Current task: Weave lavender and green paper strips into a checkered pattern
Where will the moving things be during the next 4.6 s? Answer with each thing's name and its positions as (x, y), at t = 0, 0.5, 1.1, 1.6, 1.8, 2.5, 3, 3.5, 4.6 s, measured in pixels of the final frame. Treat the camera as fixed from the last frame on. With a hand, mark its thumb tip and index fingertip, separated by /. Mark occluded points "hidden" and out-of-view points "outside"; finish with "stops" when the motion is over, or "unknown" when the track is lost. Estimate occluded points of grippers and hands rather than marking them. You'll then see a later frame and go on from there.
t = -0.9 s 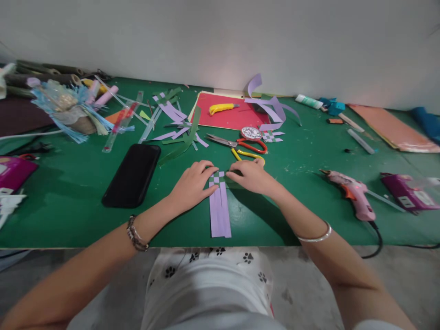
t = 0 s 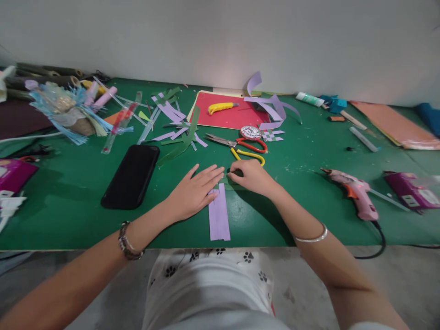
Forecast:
pink hot glue gun: (355, 189) (355, 189) (355, 189) (355, 189) (355, 189) (355, 189) (355, 189) (355, 189) (337, 170)
left hand: (217, 192)/(223, 177) (219, 202)/(224, 181) (217, 204)/(225, 183) (227, 184)/(230, 173) (225, 185)/(229, 176) (217, 175)/(217, 180) (219, 177)/(221, 179) (218, 176)/(220, 179) (208, 173)/(209, 176)
right hand: (230, 174)/(231, 179) (229, 174)/(232, 178) (235, 176)/(239, 181) (236, 177)/(234, 174) (241, 176)/(234, 175) (288, 159)/(282, 159) (240, 185)/(242, 186) (255, 180)/(264, 193) (334, 189)/(332, 185)

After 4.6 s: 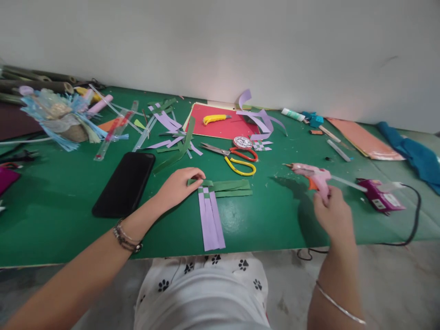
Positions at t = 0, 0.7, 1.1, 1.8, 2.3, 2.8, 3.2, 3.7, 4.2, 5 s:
pink hot glue gun: (317, 177) (248, 172) (246, 172) (254, 172) (265, 173) (279, 175) (266, 172) (260, 171) (284, 175) (324, 180)
right hand: (316, 194)/(314, 191) (249, 186)/(256, 177) (249, 187)/(255, 179) (258, 186)/(264, 178) (270, 187)/(275, 180) (281, 189)/(288, 181) (270, 187)/(275, 178) (264, 186)/(269, 178) (285, 190)/(293, 182) (315, 184)/(326, 188)

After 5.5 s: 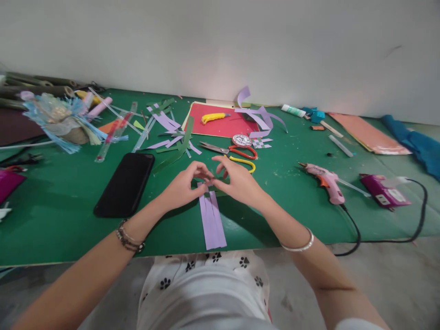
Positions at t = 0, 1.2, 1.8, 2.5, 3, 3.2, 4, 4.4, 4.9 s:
left hand: (209, 184)/(207, 174) (206, 190)/(211, 188) (203, 189)/(213, 189) (204, 189)/(213, 188) (204, 189)/(213, 187) stops
right hand: (211, 182)/(209, 162) (244, 178)/(240, 176) (244, 176)/(239, 180) (244, 175)/(239, 179) (243, 176)/(239, 180) (244, 175)/(239, 180) (251, 174)/(242, 174) (245, 178)/(244, 180) (255, 163)/(253, 166)

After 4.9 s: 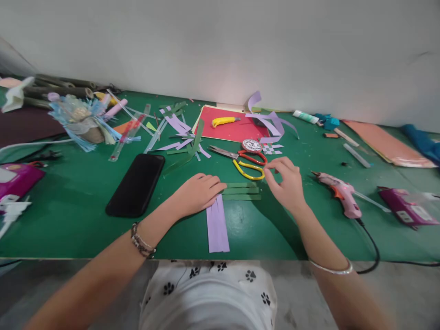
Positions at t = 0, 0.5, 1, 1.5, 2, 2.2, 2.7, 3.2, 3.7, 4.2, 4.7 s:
right hand: (266, 170)/(264, 173) (259, 181)/(253, 181) (255, 184)/(250, 184) (255, 184)/(255, 186) (255, 183)/(257, 189) (256, 183)/(258, 190) (256, 184)/(259, 190) (256, 186)/(259, 191) (262, 179)/(259, 180) (220, 216)/(221, 189) (235, 209)/(232, 187)

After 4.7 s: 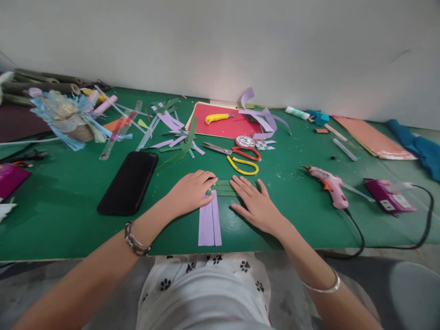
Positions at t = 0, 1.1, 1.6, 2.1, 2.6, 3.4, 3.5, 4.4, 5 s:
lavender and green woven paper strips: (212, 200) (212, 201) (213, 206) (207, 203) (205, 203) (207, 205) (205, 205) (208, 207) (210, 208)
left hand: (212, 194)/(215, 183) (213, 195)/(216, 184) (218, 191)/(218, 190) (215, 186)/(210, 193) (213, 185)/(212, 191) (215, 185)/(210, 193) (214, 185)/(209, 192) (214, 189)/(215, 183) (215, 196)/(214, 196)
right hand: (230, 204)/(226, 183) (244, 192)/(243, 178) (224, 187)/(223, 191) (231, 183)/(235, 189) (214, 186)/(219, 193) (240, 183)/(254, 189) (240, 187)/(249, 192) (243, 194)/(240, 188) (242, 194)/(243, 197)

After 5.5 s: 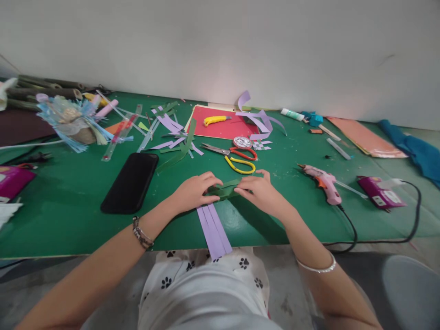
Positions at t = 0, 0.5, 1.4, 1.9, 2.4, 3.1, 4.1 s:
lavender and green woven paper strips: (210, 209) (210, 208) (211, 207) (207, 203) stops
pink hot glue gun: (325, 181) (325, 181) (325, 181) (325, 179) (315, 167) (233, 178) (232, 178)
left hand: (217, 198)/(220, 190) (212, 197)/(213, 200) (211, 196)/(212, 199) (202, 194)/(201, 196) (191, 194)/(193, 199) (188, 191)/(190, 198) (189, 190)/(191, 197)
right hand: (236, 188)/(239, 200) (229, 193)/(222, 186) (235, 187)/(234, 175) (326, 183)/(339, 185) (315, 183)/(313, 181) (237, 191)/(245, 183) (239, 190)/(245, 182)

